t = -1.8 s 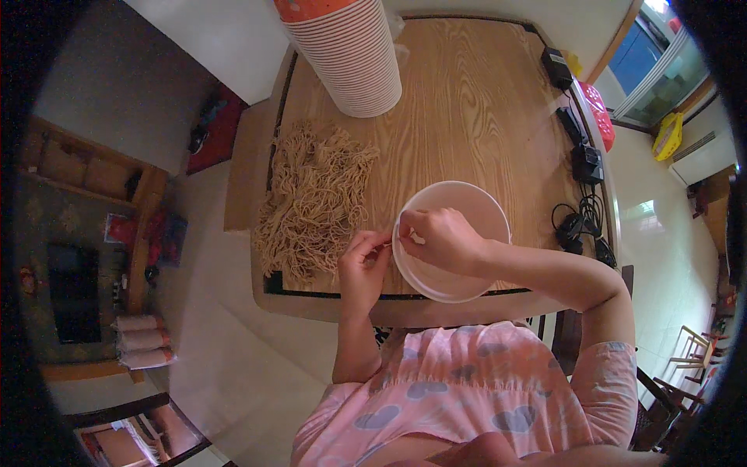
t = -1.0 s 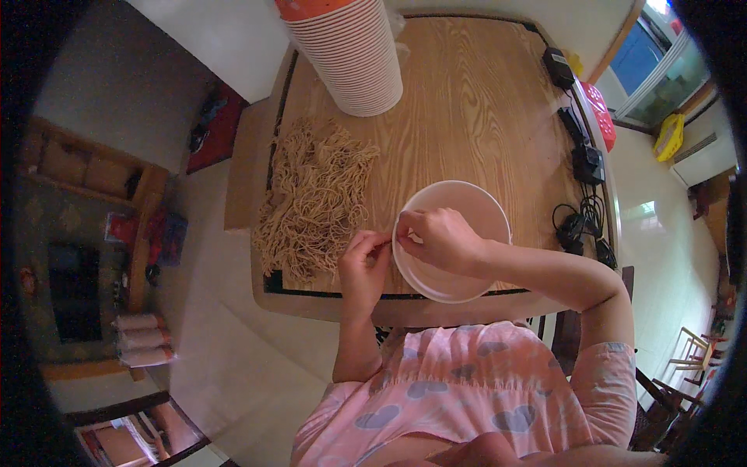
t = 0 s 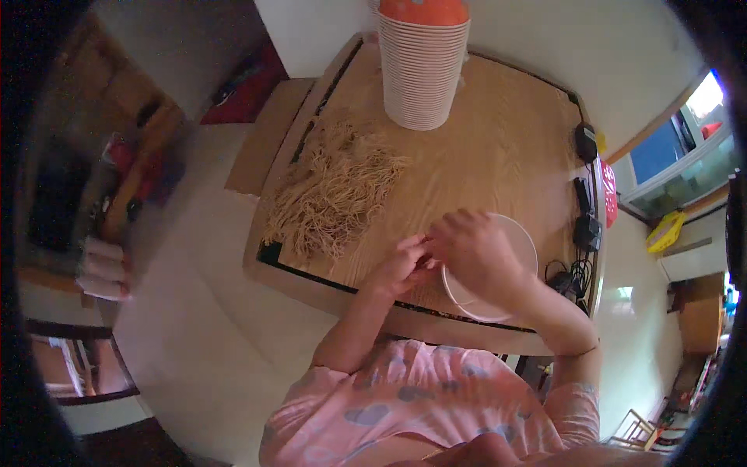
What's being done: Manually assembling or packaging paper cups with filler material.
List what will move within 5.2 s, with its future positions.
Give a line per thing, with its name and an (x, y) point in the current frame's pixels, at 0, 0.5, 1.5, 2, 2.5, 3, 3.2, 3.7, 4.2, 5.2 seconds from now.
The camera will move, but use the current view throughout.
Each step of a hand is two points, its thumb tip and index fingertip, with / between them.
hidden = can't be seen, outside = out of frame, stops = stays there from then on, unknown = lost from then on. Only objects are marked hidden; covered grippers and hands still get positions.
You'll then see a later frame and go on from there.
orange paper cup with white interior: (488, 269) (484, 288) (468, 319) (472, 319) stops
piece of tan twine: (465, 304) (466, 234) (488, 296) stops
left hand: (434, 242)/(441, 241) (466, 216)/(467, 219) (484, 305)/(480, 300) (484, 303)/(483, 296) (483, 304)/(485, 295) (488, 302)/(483, 299) (488, 302)/(483, 299) (487, 301)/(480, 298) (484, 302)/(484, 295) (474, 301)/(487, 290)
right hand: (441, 260)/(443, 246) (470, 234)/(473, 232) (500, 284)/(504, 289) (491, 283)/(498, 290) (497, 290)/(500, 291) (502, 289)/(504, 289) (501, 291)/(503, 288) (500, 292)/(501, 288) (501, 292)/(505, 291) (494, 287)/(497, 281)

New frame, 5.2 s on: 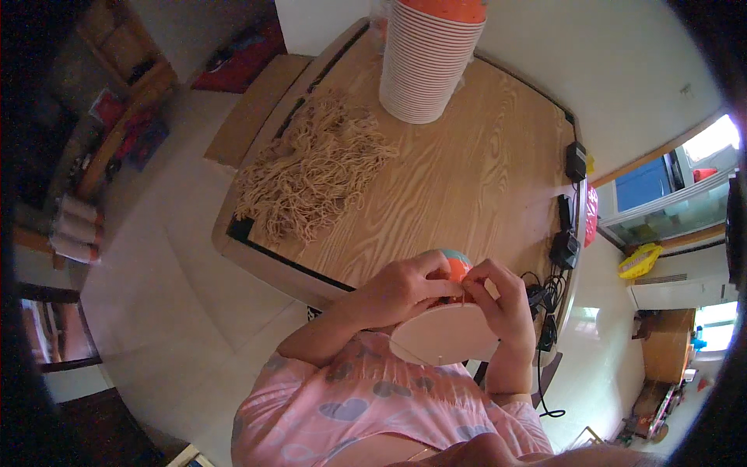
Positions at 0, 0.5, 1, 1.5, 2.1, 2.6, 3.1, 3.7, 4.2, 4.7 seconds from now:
orange paper cup with white interior: (445, 318) (438, 325) (436, 325) (428, 322) stops
piece of tan twine: (463, 295) (462, 301) (459, 304) (454, 289) (452, 278) (448, 280) (449, 280) (441, 295) (435, 317) (427, 319)
left hand: (445, 302)/(459, 292) (450, 302)/(452, 295) (451, 306)/(450, 298) (443, 288)/(441, 284) (443, 273)/(444, 275) (438, 272)/(442, 275) (439, 278)/(442, 275) stops
right hand: (466, 290)/(469, 284) (468, 291)/(471, 285) (464, 296)/(467, 292) (458, 293)/(463, 290) (455, 285)/(462, 282) (447, 285)/(457, 283) (452, 292)/(452, 276) (455, 282)/(453, 272) (450, 282)/(456, 277) (453, 285)/(457, 280)

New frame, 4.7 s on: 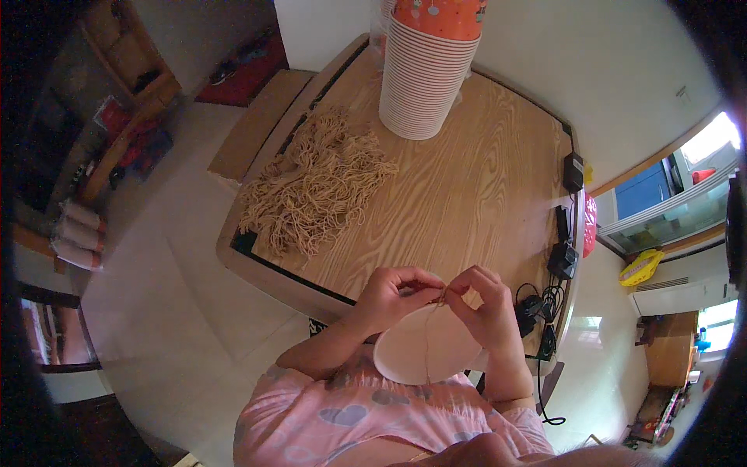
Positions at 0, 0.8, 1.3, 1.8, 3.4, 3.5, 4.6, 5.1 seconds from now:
left hand: (437, 292)/(440, 285) (434, 289)/(439, 285) (430, 283)/(434, 281) (427, 280)/(430, 279) (429, 280)/(432, 278) (430, 282)/(430, 277) (434, 295)/(433, 289) (433, 297)/(433, 289)

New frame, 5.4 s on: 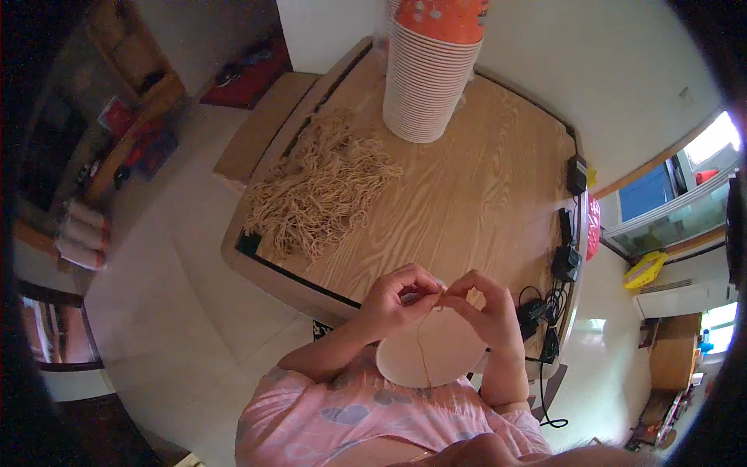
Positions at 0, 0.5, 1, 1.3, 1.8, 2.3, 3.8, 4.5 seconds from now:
piece of tan twine: (418, 334) (418, 334) (422, 331) (424, 334) (421, 334) (426, 319) (432, 313) (435, 265)
left hand: (434, 299)/(436, 291) (434, 298)/(436, 291) (433, 296)/(434, 287) (432, 293)/(433, 286) (433, 292)/(434, 286) (433, 277)/(433, 275) (425, 256)/(425, 253) (426, 252)/(429, 242)
right hand: (449, 301)/(454, 295) (448, 298)/(451, 294) (458, 290)/(458, 285) (454, 294)/(455, 293) (446, 298)/(447, 293) (447, 277)/(448, 276) (452, 254)/(450, 250) (440, 253)/(437, 256)

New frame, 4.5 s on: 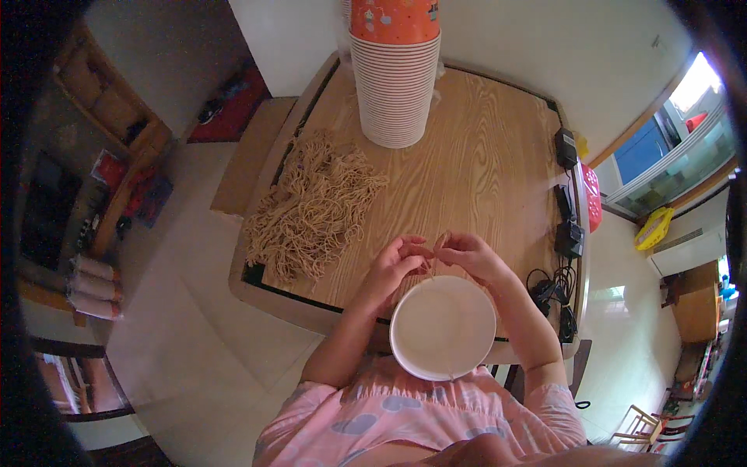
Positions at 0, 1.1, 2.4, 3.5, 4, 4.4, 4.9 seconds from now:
piece of tan twine: (434, 266) (435, 326) (438, 326) (431, 331) (439, 331) (445, 335) (448, 354)
left hand: (423, 256)/(424, 245) (435, 250)/(435, 250) (440, 246)/(439, 244) (430, 284)/(427, 270) (434, 340)/(436, 315) (423, 320)/(431, 291) (435, 359)/(441, 340)
right hand: (437, 254)/(435, 257) (449, 248)/(448, 240) (455, 250)/(457, 244) (431, 262)/(432, 263) (438, 266)/(443, 264) (434, 279)/(440, 275) (428, 291)/(433, 285)

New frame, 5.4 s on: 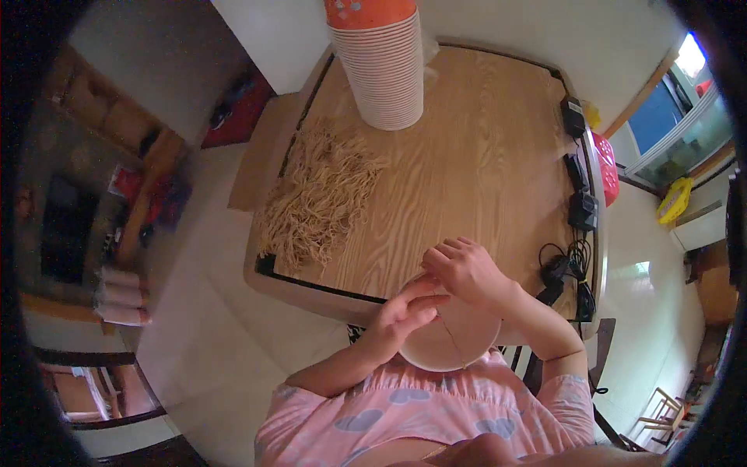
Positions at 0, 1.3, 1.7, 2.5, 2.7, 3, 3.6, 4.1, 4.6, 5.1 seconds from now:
piece of tan twine: (448, 330) (433, 276) (442, 270) (436, 338) (435, 336) (433, 335) (441, 257) (444, 259) (438, 327) (431, 323)
left hand: (433, 315)/(439, 281) (428, 283)/(419, 276) (435, 267)/(436, 265) (444, 259)/(443, 259) (443, 260)/(442, 259) (444, 260)/(441, 260) (430, 263)/(435, 255) (436, 264)/(438, 256) (432, 251)/(437, 253) (426, 247)/(434, 250)
right hand: (435, 275)/(437, 267) (441, 271)/(443, 266) (447, 262)/(447, 259) (450, 252)/(444, 243) (451, 253)/(450, 245) (444, 249)/(451, 245) (439, 243)/(447, 242) (443, 247)/(447, 246) (442, 252)/(447, 247) (441, 259)/(441, 250)

